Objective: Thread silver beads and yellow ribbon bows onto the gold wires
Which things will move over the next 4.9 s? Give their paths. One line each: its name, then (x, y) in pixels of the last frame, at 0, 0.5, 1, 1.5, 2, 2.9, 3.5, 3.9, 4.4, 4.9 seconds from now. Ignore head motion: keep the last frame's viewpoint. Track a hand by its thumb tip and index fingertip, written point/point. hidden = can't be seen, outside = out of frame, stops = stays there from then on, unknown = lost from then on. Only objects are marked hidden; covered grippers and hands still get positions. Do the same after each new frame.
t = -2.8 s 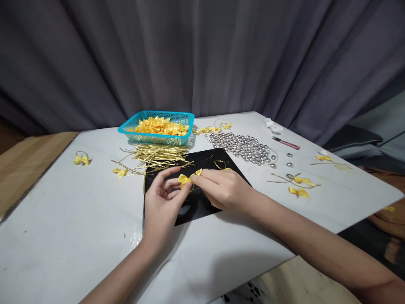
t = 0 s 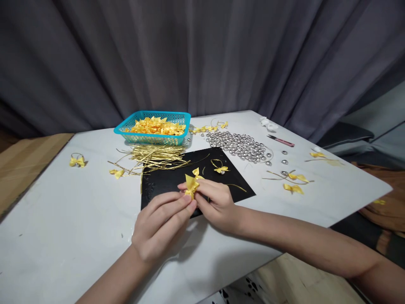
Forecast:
yellow ribbon bow on gold wire with silver bead: (191, 186) (190, 175) (190, 174) (190, 177) (192, 181) (193, 180) (192, 179) (192, 179) (193, 179) (187, 174)
left hand: (190, 207)/(199, 207) (188, 183)/(184, 179) (189, 179)/(188, 178) (191, 179)/(191, 183) (194, 182)/(193, 187) (195, 184)/(194, 186) (195, 187)/(194, 187) (196, 188)/(194, 187) (194, 190)/(195, 187) (182, 182)/(184, 178)
right hand: (193, 191)/(185, 198) (195, 186)/(187, 183) (195, 186)/(186, 178) (200, 182)/(195, 184) (201, 184)/(196, 184) (204, 190)/(194, 186) (202, 192)/(192, 188) (203, 192)/(191, 189) (202, 191)/(191, 189) (196, 185)/(190, 190)

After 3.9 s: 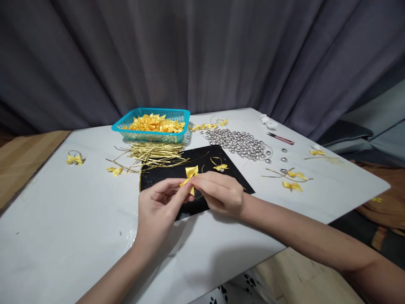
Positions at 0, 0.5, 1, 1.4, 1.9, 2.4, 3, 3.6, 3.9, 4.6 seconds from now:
yellow ribbon bow on gold wire with silver bead: (190, 177) (191, 176) (185, 172) (187, 174) (189, 175) (181, 173) (177, 173) (179, 180) (179, 173) (184, 177)
left hand: (194, 186)/(193, 185) (192, 188)/(193, 185) (180, 180)/(182, 176) (180, 184)/(182, 179) (180, 186)/(188, 183) (174, 180)/(178, 178) (170, 179)/(172, 178) (177, 181)/(178, 183) (174, 180)/(175, 180) (177, 184)/(182, 184)
right hand: (201, 190)/(189, 187) (201, 189)/(189, 186) (195, 183)/(188, 187) (192, 185)/(187, 190) (191, 186)/(187, 193) (185, 189)/(184, 197) (184, 190)/(182, 187) (185, 199)/(184, 180) (191, 184)/(191, 188) (185, 185)/(189, 195)

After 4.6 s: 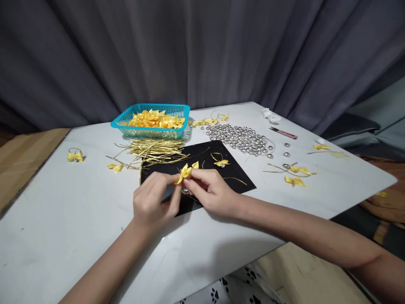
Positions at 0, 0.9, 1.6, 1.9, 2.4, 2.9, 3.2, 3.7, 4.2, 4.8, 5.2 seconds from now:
yellow ribbon bow on gold wire with silver bead: (184, 173) (186, 175) (188, 173) (186, 172) (190, 181) (191, 175) (185, 172) (175, 169) (178, 169) stops
left hand: (177, 180)/(182, 180) (178, 182)/(182, 183) (178, 185)/(185, 184) (180, 186)/(186, 186) (185, 187)/(192, 188) (183, 184)/(187, 188) (179, 178)/(179, 183) (178, 171)/(171, 175) stops
right hand: (185, 181)/(189, 191) (188, 183)/(185, 189) (195, 182)/(188, 165) (188, 178)/(185, 180) (189, 171)/(189, 176) (195, 152)/(196, 157) (198, 135)/(198, 139) (180, 180)/(182, 184) (193, 173)/(184, 171) (185, 176)/(181, 177) (178, 178)/(180, 181)

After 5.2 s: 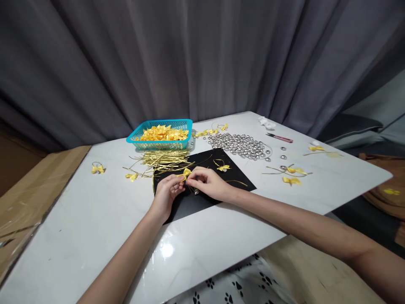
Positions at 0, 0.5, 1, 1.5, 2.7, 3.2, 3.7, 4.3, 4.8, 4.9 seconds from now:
yellow ribbon bow on gold wire with silver bead: (187, 175) (185, 175) (191, 180) (191, 181) (182, 174) (177, 173) (182, 176) (179, 177) (183, 178) (182, 178)
left hand: (187, 176)/(182, 179) (187, 176)/(181, 181) (192, 179)/(187, 183) (193, 179)/(188, 183) (177, 181)/(180, 182) (173, 178)/(177, 181) (178, 180)/(180, 188) (177, 176)/(174, 182) (178, 183)/(178, 187) (178, 183)/(177, 187)
right hand: (186, 182)/(188, 184) (190, 181)/(190, 175) (191, 171)/(191, 174) (192, 174)/(189, 175) (207, 165)/(213, 171) (194, 159)/(202, 165) (204, 162)/(217, 168) (201, 141)/(204, 145) (199, 168)/(208, 172) (198, 165)/(207, 170)

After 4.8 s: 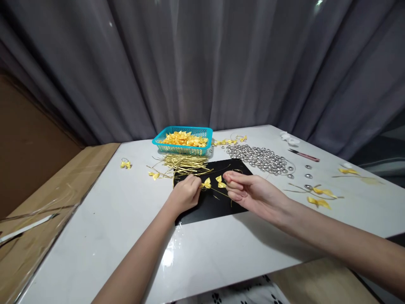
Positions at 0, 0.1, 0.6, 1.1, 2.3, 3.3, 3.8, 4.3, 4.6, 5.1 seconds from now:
yellow ribbon bow on gold wire with silver bead: (206, 183) (206, 183) (203, 189) (205, 179) (207, 179) (201, 181) (214, 190) (216, 185) (213, 183) (219, 199)
left hand: (199, 187)/(199, 191) (199, 187)/(198, 191) (201, 188)/(196, 193) (203, 180)/(199, 189) (206, 181)/(200, 190) (198, 181)/(193, 187) (209, 188)/(205, 195) (205, 190)/(206, 195) (202, 189)/(203, 195) (221, 195)/(213, 204)
right hand: (226, 176)/(235, 181) (225, 173)/(234, 178) (222, 158)/(224, 159) (212, 184)/(214, 188) (210, 182)/(210, 186) (224, 180)/(227, 186) (236, 169)/(234, 177) (237, 167)/(236, 177) (238, 168)/(238, 178) (224, 174)/(221, 179)

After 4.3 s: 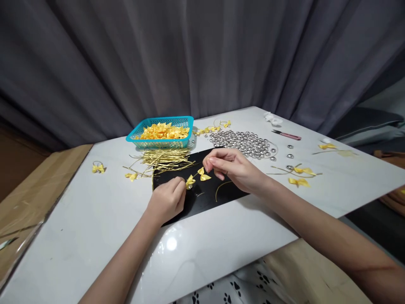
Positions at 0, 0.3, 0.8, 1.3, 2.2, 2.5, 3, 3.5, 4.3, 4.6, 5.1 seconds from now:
yellow ribbon bow on gold wire with silver bead: (190, 182) (187, 179) (197, 195) (185, 182) (179, 178) (179, 179) (177, 181) (176, 181) (188, 187) (190, 189) (187, 186)
left hand: (182, 187)/(184, 192) (179, 186)/(182, 192) (195, 193)/(188, 203) (183, 183)/(179, 193) (178, 180)/(175, 188) (177, 181)/(175, 188) (174, 183)/(170, 189) (174, 183)/(170, 189) (185, 189)/(183, 194) (188, 193)/(183, 200) (184, 191)/(182, 197)
right hand: (207, 160)/(208, 171) (207, 161)/(209, 172) (203, 166)/(200, 172) (188, 186)/(190, 187) (185, 190)/(187, 184) (187, 189)/(187, 184) (186, 199)/(185, 190) (197, 190)/(194, 194) (189, 169)/(191, 172) (190, 173)/(192, 175) (194, 166)/(192, 177)

